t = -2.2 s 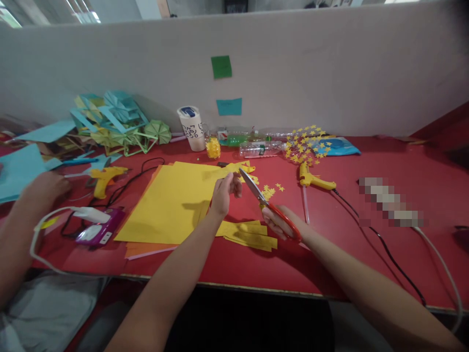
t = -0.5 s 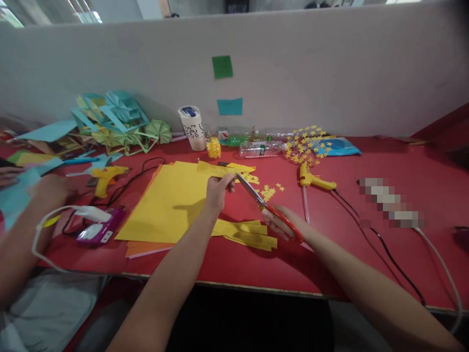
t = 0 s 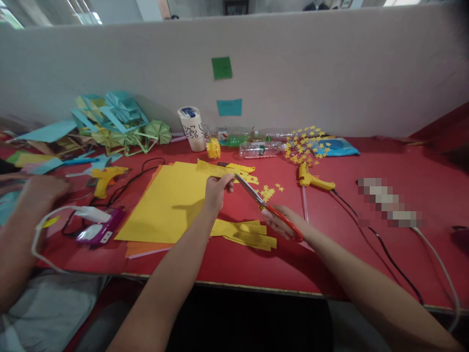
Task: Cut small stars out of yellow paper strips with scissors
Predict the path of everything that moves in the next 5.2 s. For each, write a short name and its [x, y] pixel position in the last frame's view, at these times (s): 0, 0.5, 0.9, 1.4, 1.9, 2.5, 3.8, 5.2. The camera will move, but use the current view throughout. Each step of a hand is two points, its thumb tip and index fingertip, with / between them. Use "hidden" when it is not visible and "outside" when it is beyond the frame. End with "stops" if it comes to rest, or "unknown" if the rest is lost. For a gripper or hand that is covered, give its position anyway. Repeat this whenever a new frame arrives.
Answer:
yellow paper strip: [215, 169] [216, 177] [221, 183] [221, 185] [221, 185] [221, 184] [217, 164] [220, 161]
left hand: [232, 174]/[232, 184] [231, 174]/[233, 182] [236, 175]/[237, 187] [237, 176]/[239, 191] [237, 176]/[239, 189] [236, 176]/[239, 189] [232, 173]/[231, 181] [234, 176]/[233, 180]

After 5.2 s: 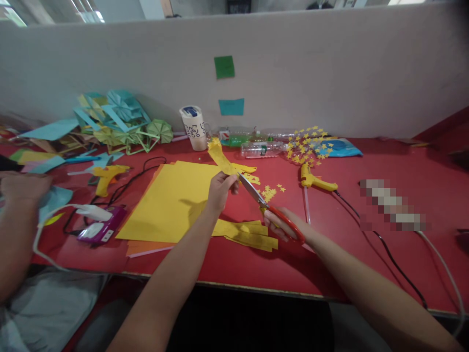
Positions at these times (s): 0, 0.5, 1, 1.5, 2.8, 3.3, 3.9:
yellow paper strip: [222, 160] [222, 160] [229, 159] [234, 158] [222, 165] stops

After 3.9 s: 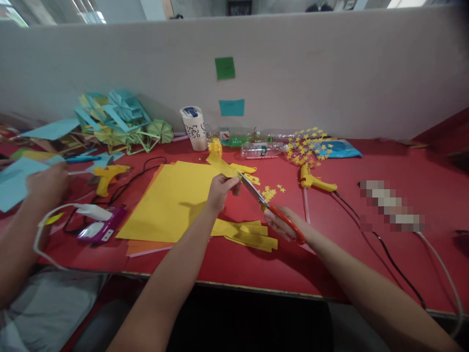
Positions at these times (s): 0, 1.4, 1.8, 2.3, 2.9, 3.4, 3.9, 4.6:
yellow paper strip: [222, 165] [248, 161] [249, 165] [252, 168] [253, 171] [253, 171] [249, 161] [243, 162]

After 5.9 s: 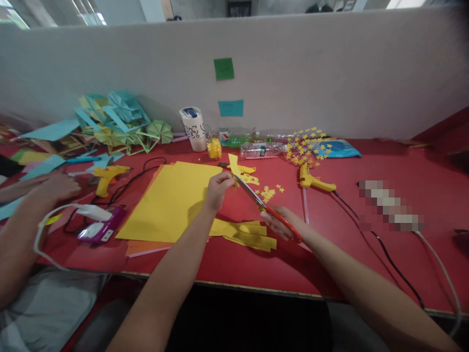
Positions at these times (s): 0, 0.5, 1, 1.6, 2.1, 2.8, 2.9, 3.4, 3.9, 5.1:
red-handled scissors: [265, 206] [285, 188] [283, 188] [291, 186] [271, 196] [292, 185] [293, 185] [289, 186] [275, 194] [266, 202]
yellow paper strip: [234, 166] [253, 202] [264, 218] [267, 208] [272, 217] [268, 206] [267, 206] [264, 206] hidden [243, 183]
left hand: [233, 180]/[234, 186] [244, 189]/[238, 195] [267, 207]/[261, 214] [261, 200]/[253, 206] [261, 203]/[254, 207] [264, 199]/[260, 188] [265, 198]/[262, 196] [262, 200]/[258, 202] unknown
right hand: [256, 214]/[270, 224] [266, 198]/[277, 202] [264, 203]/[274, 203] [277, 193]/[285, 191] [264, 210]/[269, 203] [272, 197]/[282, 195] [271, 197]/[282, 195] [269, 199]/[280, 196] [263, 206]/[276, 207] [259, 211]/[269, 220]

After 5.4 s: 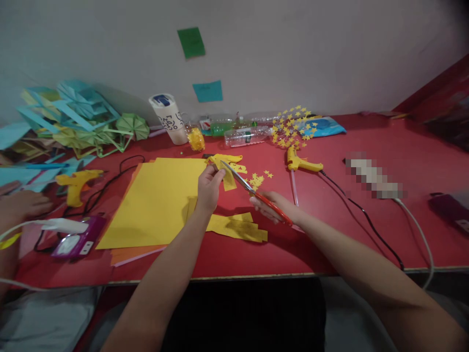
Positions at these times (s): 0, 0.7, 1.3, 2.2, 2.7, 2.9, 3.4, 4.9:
left hand: [224, 169]/[225, 171] [225, 169]/[225, 172] [224, 169]/[227, 170] [220, 167]/[219, 174] [221, 168]/[219, 175] [221, 170]/[218, 177] [220, 171]/[216, 178] [221, 168]/[217, 168]

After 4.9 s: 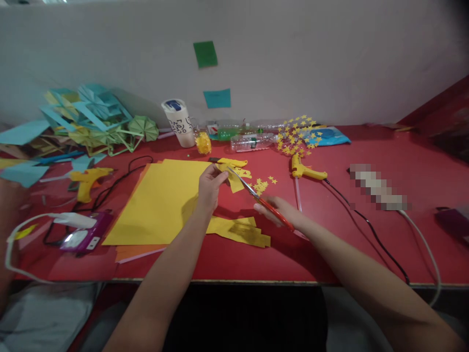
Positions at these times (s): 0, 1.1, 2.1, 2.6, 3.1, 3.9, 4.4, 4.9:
yellow paper strip: [234, 179] [236, 177] [237, 174] [237, 174] [238, 174] [232, 182] [225, 182] [220, 176]

